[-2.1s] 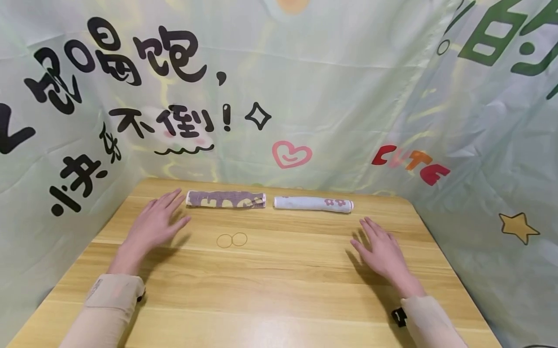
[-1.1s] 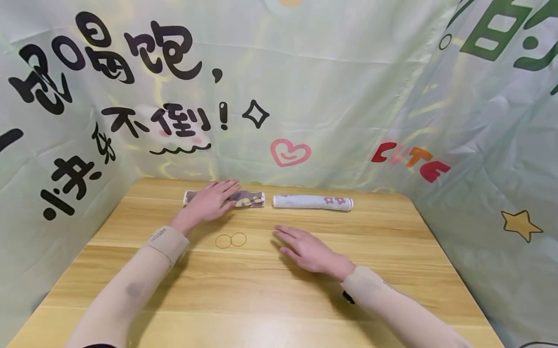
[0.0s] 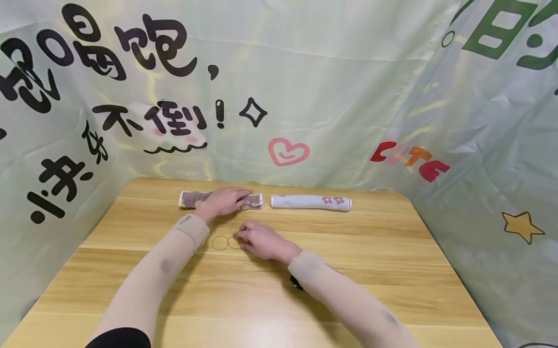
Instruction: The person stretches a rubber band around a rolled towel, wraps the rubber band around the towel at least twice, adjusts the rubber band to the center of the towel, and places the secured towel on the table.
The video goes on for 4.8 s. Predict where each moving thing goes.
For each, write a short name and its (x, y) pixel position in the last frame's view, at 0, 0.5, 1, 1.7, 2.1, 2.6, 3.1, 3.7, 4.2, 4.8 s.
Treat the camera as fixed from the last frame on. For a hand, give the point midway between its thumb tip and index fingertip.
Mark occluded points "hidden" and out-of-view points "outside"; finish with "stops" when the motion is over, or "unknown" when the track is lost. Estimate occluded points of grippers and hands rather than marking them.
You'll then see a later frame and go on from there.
purple and yellow rolled towel: (221, 200) (221, 202) (219, 202) (251, 207) (266, 238) (271, 243) (275, 247) (282, 252) (285, 248) (259, 233)
thin brown rubber band: (235, 243) (236, 249) (256, 245) (286, 213) (297, 210) (294, 213) (298, 214) (306, 222) (294, 220) (276, 204)
left hand: (255, 197) (257, 201) (257, 195) (270, 185) (289, 204) (293, 211) (299, 220) (306, 233) (293, 215) (262, 192)
right hand: (241, 242) (244, 250) (255, 241) (290, 205) (304, 202) (306, 203) (310, 203) (314, 207) (306, 225) (300, 232)

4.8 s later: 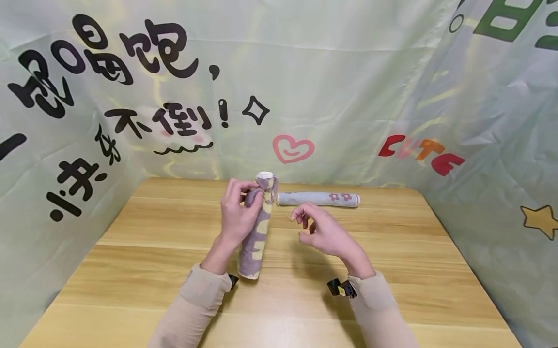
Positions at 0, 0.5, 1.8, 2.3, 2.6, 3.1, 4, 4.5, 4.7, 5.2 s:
purple and yellow rolled towel: (257, 230) (267, 238) (258, 220) (262, 223) (273, 220) (266, 235) (262, 237) (261, 238) (265, 243) (267, 239)
thin brown rubber band: (277, 201) (287, 215) (269, 202) (278, 206) (288, 209) (299, 227) (278, 213) (277, 215) (282, 213) (281, 207)
left hand: (264, 190) (283, 201) (251, 189) (272, 194) (286, 206) (303, 233) (277, 201) (277, 200) (284, 205) (282, 202)
right hand: (302, 230) (286, 248) (291, 208) (287, 212) (293, 208) (301, 203) (285, 232) (281, 236) (284, 227) (284, 226)

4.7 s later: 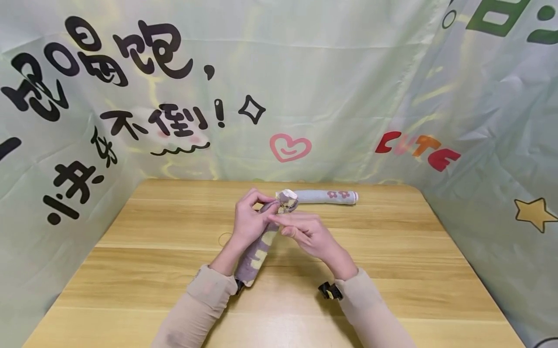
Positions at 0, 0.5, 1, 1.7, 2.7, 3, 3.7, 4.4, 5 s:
purple and yellow rolled towel: (263, 242) (265, 238) (272, 232) (265, 221) (268, 229) (272, 228) (275, 235) (274, 247) (269, 245)
thin brown rubber band: (279, 212) (278, 206) (280, 201) (293, 208) (291, 216) (292, 216) (284, 213) (290, 214) (292, 220)
left hand: (281, 204) (279, 201) (271, 198) (293, 216) (291, 220) (292, 214) (287, 206) (292, 214) (292, 219)
right hand: (281, 225) (281, 225) (302, 200) (304, 195) (299, 212) (300, 211) (295, 221) (297, 209) (301, 218)

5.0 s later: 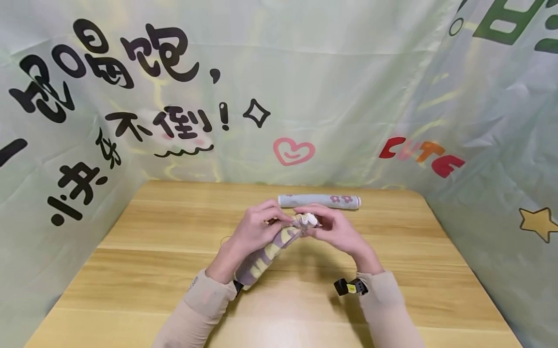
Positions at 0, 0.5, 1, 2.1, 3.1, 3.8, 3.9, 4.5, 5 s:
purple and yellow rolled towel: (273, 249) (278, 250) (280, 253) (297, 269) (290, 272) (270, 262) (269, 265) (301, 276) (283, 271)
left hand: (296, 223) (300, 224) (298, 224) (308, 225) (299, 228) (293, 218) (291, 217) (304, 232) (304, 226)
right hand: (305, 222) (312, 211) (315, 213) (312, 214) (306, 213) (299, 214) (297, 218) (311, 215) (313, 214)

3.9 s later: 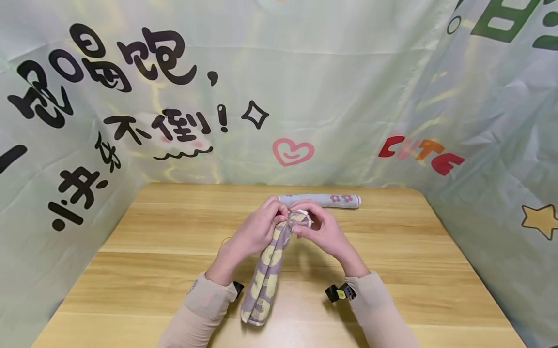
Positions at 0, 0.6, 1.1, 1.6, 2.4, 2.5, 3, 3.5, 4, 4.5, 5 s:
purple and yellow rolled towel: (269, 266) (301, 277) (283, 272) (282, 276) (288, 271) (280, 267) (272, 256) (282, 257) stops
thin brown rubber band: (289, 221) (305, 228) (304, 227) (308, 232) (309, 234) (304, 234) (291, 218) (299, 221) (302, 226) stops
left hand: (291, 218) (303, 233) (304, 227) (307, 233) (311, 241) (305, 235) (290, 221) (296, 224) (300, 227) (302, 226) (302, 231)
right hand: (297, 219) (311, 216) (312, 214) (315, 216) (317, 214) (310, 212) (302, 215) (309, 212) (310, 215) stops

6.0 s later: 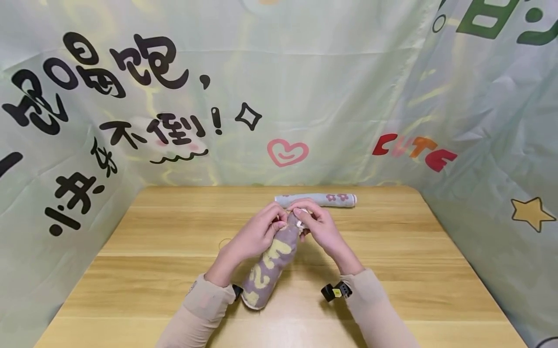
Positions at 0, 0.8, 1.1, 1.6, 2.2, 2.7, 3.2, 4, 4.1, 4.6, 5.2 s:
purple and yellow rolled towel: (274, 259) (272, 259) (273, 260) (276, 265) (276, 264) (273, 257) (287, 259) (286, 269) (285, 268) (291, 262) (278, 255)
thin brown rubber band: (290, 225) (290, 222) (292, 226) (294, 231) (293, 229) (290, 226) (295, 227) (299, 234) (299, 235) (302, 238) (290, 227)
left hand: (290, 225) (292, 221) (294, 224) (296, 233) (293, 227) (290, 224) (294, 226) (301, 232) (301, 233) (305, 239) (291, 225)
right hand: (295, 210) (299, 212) (300, 213) (299, 213) (300, 209) (303, 216) (307, 213) (304, 216) (304, 216) (312, 209) (303, 204)

